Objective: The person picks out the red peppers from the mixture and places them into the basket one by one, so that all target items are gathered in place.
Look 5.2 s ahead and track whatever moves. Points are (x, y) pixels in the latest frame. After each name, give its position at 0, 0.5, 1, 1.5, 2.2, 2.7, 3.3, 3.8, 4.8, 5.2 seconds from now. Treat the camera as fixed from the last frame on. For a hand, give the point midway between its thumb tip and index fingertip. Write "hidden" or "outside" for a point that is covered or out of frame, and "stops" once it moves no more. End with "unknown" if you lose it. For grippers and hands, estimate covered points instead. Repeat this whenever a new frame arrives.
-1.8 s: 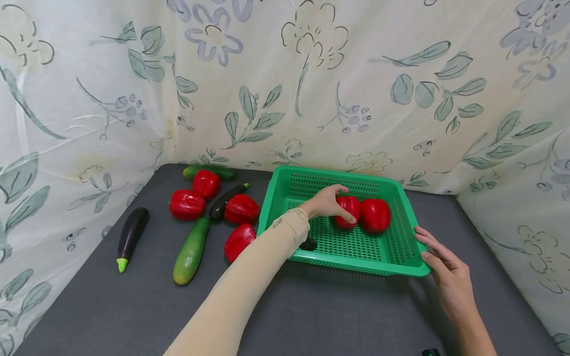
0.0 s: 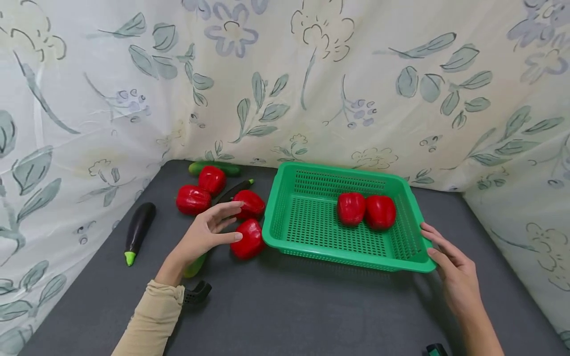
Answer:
left hand: (240, 220) (239, 227) (242, 231) (245, 236) (245, 241) (245, 241) (246, 243) (251, 246) (248, 241) (246, 239)

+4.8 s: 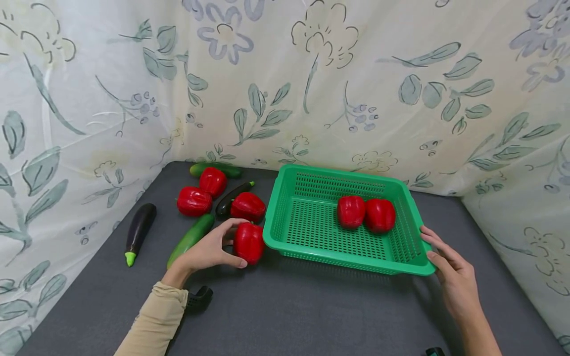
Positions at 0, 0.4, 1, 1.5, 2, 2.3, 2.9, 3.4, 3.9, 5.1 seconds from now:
red bell pepper: (248, 243) (248, 240) (245, 235) (242, 230) (241, 227) (242, 220) (268, 193) (302, 172) (323, 172) (324, 195)
left hand: (248, 243) (247, 240) (242, 234) (240, 230) (238, 227) (239, 220) (264, 191) (300, 171) (324, 169) (324, 194)

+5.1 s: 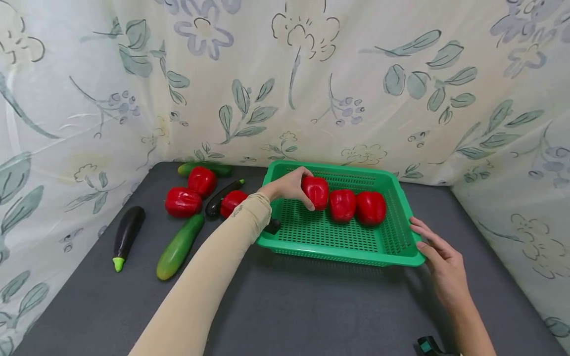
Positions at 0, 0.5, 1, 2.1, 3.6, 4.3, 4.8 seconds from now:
left hand: (315, 192) (316, 196) (317, 198) (316, 197) (265, 153) (230, 188) (240, 200)

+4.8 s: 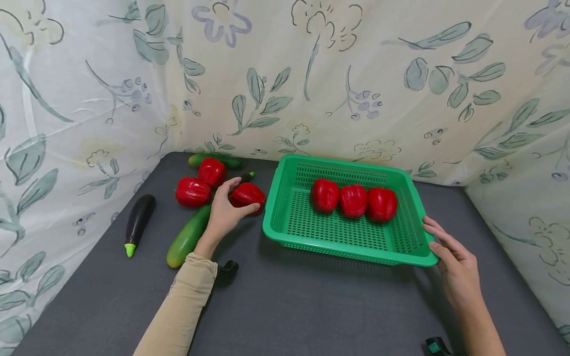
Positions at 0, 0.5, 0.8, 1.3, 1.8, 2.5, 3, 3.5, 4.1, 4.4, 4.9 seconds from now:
red bell pepper: (248, 198) (247, 196) (246, 194) (246, 194) (245, 194) (244, 191) (242, 188) (240, 186) (240, 186) stops
left hand: (250, 191) (249, 191) (248, 191) (249, 191) (247, 192) (245, 188) (243, 186) (241, 183) stops

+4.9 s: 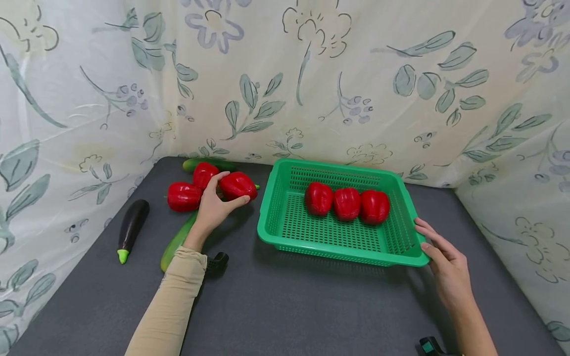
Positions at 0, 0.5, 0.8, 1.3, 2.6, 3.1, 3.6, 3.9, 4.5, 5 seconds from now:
red bell pepper: (238, 187) (240, 186) (239, 184) (241, 178) (299, 205) (328, 212) (364, 216) (371, 221) (376, 230) (379, 237)
left hand: (238, 185) (240, 185) (239, 183) (240, 177) (301, 203) (333, 212) (367, 215) (375, 220) (380, 228) (383, 236)

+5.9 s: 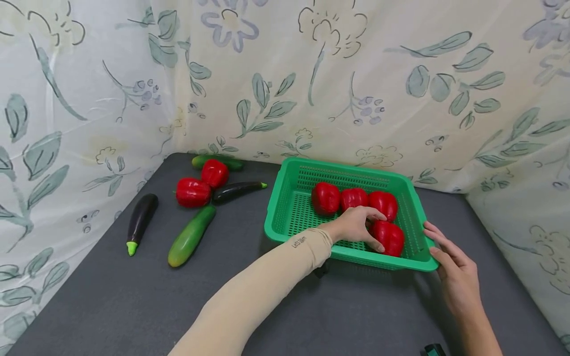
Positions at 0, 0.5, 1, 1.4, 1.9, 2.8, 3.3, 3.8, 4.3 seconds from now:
left hand: (389, 235) (388, 234) (389, 234) (391, 231) (391, 231) (344, 206) (266, 186) (207, 187) (194, 191)

